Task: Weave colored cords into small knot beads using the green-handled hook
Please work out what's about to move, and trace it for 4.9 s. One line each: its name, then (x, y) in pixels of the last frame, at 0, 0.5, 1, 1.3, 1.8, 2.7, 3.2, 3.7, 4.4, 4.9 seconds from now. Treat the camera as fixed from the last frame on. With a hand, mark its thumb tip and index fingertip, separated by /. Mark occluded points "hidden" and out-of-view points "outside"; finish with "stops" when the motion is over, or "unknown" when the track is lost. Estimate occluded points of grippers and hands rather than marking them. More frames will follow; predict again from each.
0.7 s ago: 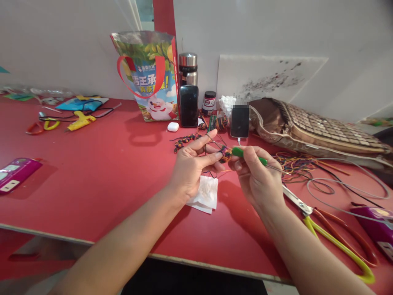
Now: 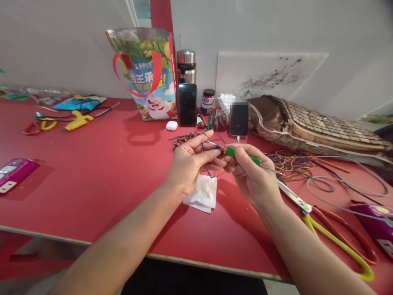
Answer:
green-handled hook: (241, 156) (244, 157) (246, 156) (244, 157) (242, 160) (240, 169) (247, 162) (244, 165) (244, 171) (248, 163)
left hand: (220, 150)/(215, 131) (223, 151)/(214, 127) (224, 149)/(216, 126) (222, 149)/(215, 128) (226, 152)/(213, 123) (230, 152)/(221, 126) (224, 151)/(217, 124) (231, 152)/(215, 122) (230, 154)/(223, 125) (225, 150)/(217, 121)
right hand: (237, 149)/(231, 147) (238, 151)/(233, 148) (240, 150)/(235, 148) (240, 148)/(234, 149) (233, 154)/(228, 149) (228, 164)/(224, 149) (242, 157)/(227, 148) (235, 159)/(227, 148) (231, 168)/(226, 150) (245, 158)/(229, 148)

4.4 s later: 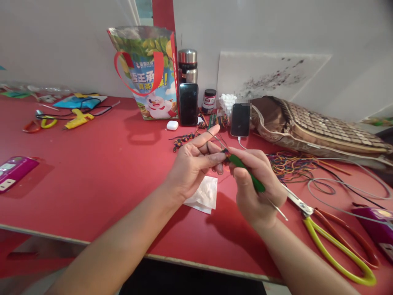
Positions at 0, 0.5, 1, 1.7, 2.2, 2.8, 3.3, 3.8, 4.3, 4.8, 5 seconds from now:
green-handled hook: (246, 172) (250, 164) (249, 162) (251, 163) (254, 164) (258, 164) (260, 165) (264, 166) (263, 162) (257, 158) (258, 158)
left hand: (231, 154)/(225, 125) (226, 150)/(219, 121) (225, 148)/(216, 120) (223, 148)/(217, 122) (223, 147)/(217, 120) (222, 147)/(218, 121) (221, 147)/(219, 122) (221, 148)/(219, 128) (225, 149)/(223, 126) (225, 146)/(220, 123) (225, 146)/(219, 122)
right hand: (233, 169)/(227, 150) (246, 159)/(230, 149) (244, 155)/(234, 148) (248, 155)/(237, 150) (249, 155)/(236, 149) (250, 155)/(239, 149) (254, 154)/(242, 153) (258, 153)/(246, 156) (262, 149)/(244, 154) (258, 142)/(241, 147) (259, 142)/(241, 148)

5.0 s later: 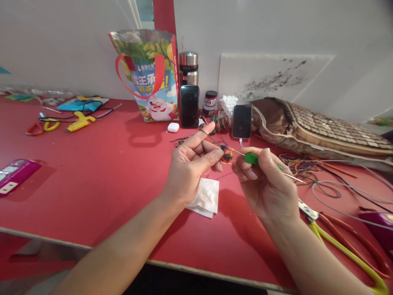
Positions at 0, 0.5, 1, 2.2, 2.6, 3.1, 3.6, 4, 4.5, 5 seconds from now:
green-handled hook: (262, 162) (264, 164) (253, 161) (244, 144) (252, 147) (250, 146) (259, 141) (254, 144) (251, 144) (249, 146)
multicolored knotted cord piece: (226, 153) (225, 153) (221, 152) (215, 139) (222, 140) (223, 140) (231, 133) (224, 137) (222, 138) (226, 144)
left hand: (227, 150)/(221, 125) (224, 148)/(221, 121) (220, 149)/(217, 119) (215, 137)/(209, 115) (220, 133)/(218, 114) (222, 134)/(219, 115) (229, 129)/(228, 110) (221, 131)/(218, 111) (218, 134)/(215, 113) (225, 140)/(218, 118)
right hand: (262, 146)/(244, 152) (260, 150)/(248, 153) (255, 144)/(238, 149) (241, 130)/(226, 136) (248, 134)/(233, 139) (248, 132)/(232, 139) (256, 129)/(243, 132) (247, 138)/(240, 136) (245, 137)/(236, 136) (249, 135)/(235, 138)

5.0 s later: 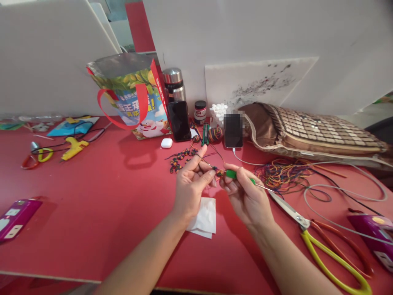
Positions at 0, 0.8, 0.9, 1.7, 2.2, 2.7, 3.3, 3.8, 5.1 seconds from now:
green-handled hook: (239, 177) (235, 178) (233, 178) (232, 177) (232, 179) (232, 176) (231, 177) (233, 177) (227, 178)
multicolored knotted cord piece: (219, 173) (214, 174) (212, 174) (213, 172) (213, 174) (216, 171) (215, 171) (216, 173) (210, 171)
right hand: (238, 167)/(226, 166) (234, 167)/(219, 164) (232, 168)/(217, 167) (230, 167)/(217, 165) (231, 171)/(217, 170) (232, 165)/(220, 164) (231, 166)/(217, 165) (238, 167)/(225, 167) (223, 175)/(219, 168)

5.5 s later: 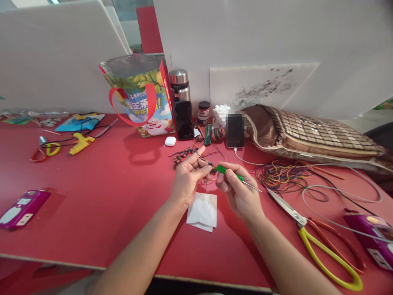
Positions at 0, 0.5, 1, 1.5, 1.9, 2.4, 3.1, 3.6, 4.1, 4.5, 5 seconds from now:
multicolored knotted cord piece: (212, 168) (211, 169) (210, 168) (210, 166) (210, 165) (209, 165) (205, 165) (203, 165) (201, 165) (201, 163) (200, 161)
left hand: (215, 166)/(207, 145) (213, 165)/(206, 145) (211, 164)/(205, 144) (211, 163)/(204, 144) (211, 163)/(204, 143) (210, 163)/(204, 143) (206, 161)/(201, 142) (206, 160)/(202, 142) (203, 161)/(201, 142) (205, 163)/(202, 141) (205, 165)/(203, 151)

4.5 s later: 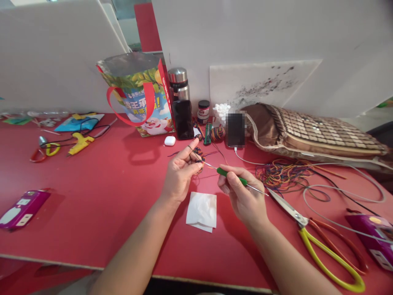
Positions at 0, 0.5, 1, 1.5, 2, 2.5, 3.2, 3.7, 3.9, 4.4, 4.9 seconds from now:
left hand: (205, 163)/(201, 141) (204, 165)/(203, 151) (202, 165)/(201, 145) (204, 167)/(205, 152) (203, 164)/(205, 151) (207, 163)/(205, 151) (202, 165)/(202, 153) (203, 161)/(207, 160) (202, 162)/(202, 156) (207, 167)/(205, 152) (202, 165)/(210, 155)

